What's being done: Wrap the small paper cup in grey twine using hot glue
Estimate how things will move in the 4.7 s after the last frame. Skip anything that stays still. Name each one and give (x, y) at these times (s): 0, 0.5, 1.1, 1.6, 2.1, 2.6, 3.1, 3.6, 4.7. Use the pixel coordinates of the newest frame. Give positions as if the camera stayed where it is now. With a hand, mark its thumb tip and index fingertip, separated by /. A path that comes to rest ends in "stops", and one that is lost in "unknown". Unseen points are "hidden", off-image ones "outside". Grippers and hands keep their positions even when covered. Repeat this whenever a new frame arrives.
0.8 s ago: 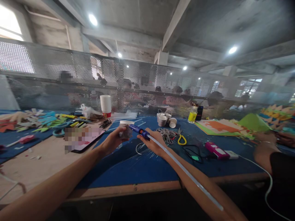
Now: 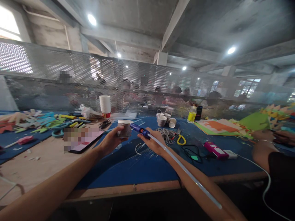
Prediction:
small paper cup: (124, 128) (124, 128) (124, 128) (124, 128) (123, 128) (124, 127) (121, 128) (125, 131) (130, 131)
blue hot glue gun: (142, 131) (142, 131) (143, 131) (143, 131) (145, 128) (152, 122) (148, 127) (142, 137) (141, 138)
left hand: (124, 127)/(129, 126) (124, 127)/(129, 125) (123, 127)/(129, 125) (122, 127)/(128, 125) (122, 126)/(129, 125) (123, 127)/(128, 125) (123, 127)/(126, 124) (128, 130)/(131, 128) (134, 135)/(138, 130)
right hand: (139, 136)/(144, 136) (139, 136)/(144, 136) (140, 135)/(145, 135) (140, 135)/(144, 135) (140, 132)/(143, 135) (148, 126)/(148, 127) (149, 133)/(151, 126) (146, 142)/(146, 134) (138, 136)/(140, 135)

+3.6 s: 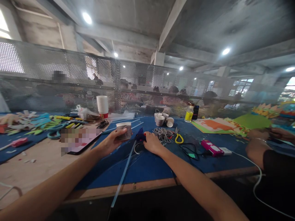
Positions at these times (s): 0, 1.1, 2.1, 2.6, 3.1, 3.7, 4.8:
small paper cup: (124, 131) (129, 131) (129, 134) (129, 133) (129, 134) stops
left hand: (126, 130)/(130, 128) (132, 134)/(136, 130) (132, 134)/(137, 131) (131, 134)/(137, 131) (131, 134)/(137, 130) (130, 134)/(137, 131) (132, 136)/(139, 132)
right hand: (144, 142)/(144, 134) (137, 135)/(138, 135) (141, 129)/(141, 131) (141, 129)/(142, 131) (141, 129)/(142, 131) (141, 130)/(141, 131) (138, 130)/(140, 132)

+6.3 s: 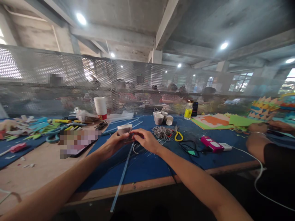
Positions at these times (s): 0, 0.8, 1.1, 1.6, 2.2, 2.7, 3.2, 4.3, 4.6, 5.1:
blue hot glue gun: (138, 138) (138, 138) hidden hidden hidden hidden hidden (137, 134) (144, 126) (145, 124)
left hand: (130, 134)/(133, 131) (126, 133)/(129, 130) (130, 135)/(133, 131) (130, 135)/(133, 130) (128, 133)/(131, 130) (127, 132)/(130, 130) (128, 134)/(129, 133) (125, 133)/(127, 129) stops
right hand: (134, 136)/(129, 133) (135, 135)/(136, 135) (131, 135)/(133, 136) (133, 135)/(134, 135) (131, 138)/(128, 135) (129, 143)/(124, 139) (128, 147)/(123, 143) (144, 137)/(144, 133) (144, 129)/(146, 125) (140, 128)/(141, 131)

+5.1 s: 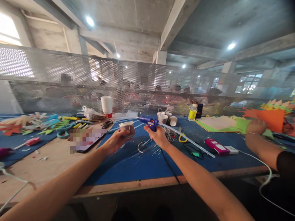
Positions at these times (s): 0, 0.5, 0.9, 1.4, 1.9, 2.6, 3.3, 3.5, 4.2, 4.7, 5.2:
blue hot glue gun: (151, 123) (145, 130) stops
right hand: (145, 127)/(146, 130) (140, 134)/(142, 133) (140, 135)/(143, 136) (139, 136)/(144, 135) stops

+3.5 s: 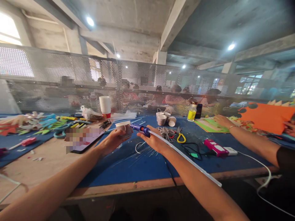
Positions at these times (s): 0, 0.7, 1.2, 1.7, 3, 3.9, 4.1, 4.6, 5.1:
small paper cup: (123, 129) (123, 129) (124, 130) (124, 129) (124, 130) (126, 132) stops
blue hot glue gun: (143, 130) (143, 130) (142, 132) (143, 131) (137, 143) stops
grey twine: (137, 145) (137, 145) (137, 145) (137, 145) (137, 145) (135, 138) (136, 137) stops
right hand: (138, 134)/(143, 134) (138, 134)/(143, 134) (137, 136)/(142, 136) (138, 135)/(143, 135) (140, 146)/(141, 139) (134, 135)/(136, 135) (136, 133)/(136, 131) (138, 128)/(139, 130) (138, 128)/(139, 130)

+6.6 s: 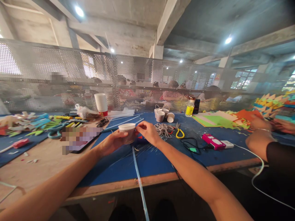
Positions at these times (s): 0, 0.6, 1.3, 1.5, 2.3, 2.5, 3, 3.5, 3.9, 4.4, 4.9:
grey twine: (137, 134) (138, 134) (138, 131) (137, 129) (139, 128) (139, 128) (140, 128) (138, 129) (138, 129) (138, 129) (136, 131)
right hand: (136, 128)/(137, 129) (135, 130)/(137, 131) (135, 124)/(136, 128) (136, 124)/(136, 127) (140, 123)/(138, 126) (141, 126)/(138, 125) (140, 123)/(137, 128) (137, 121)/(137, 127) (137, 122)/(138, 124) (138, 122)/(138, 126) (134, 127)/(135, 128)

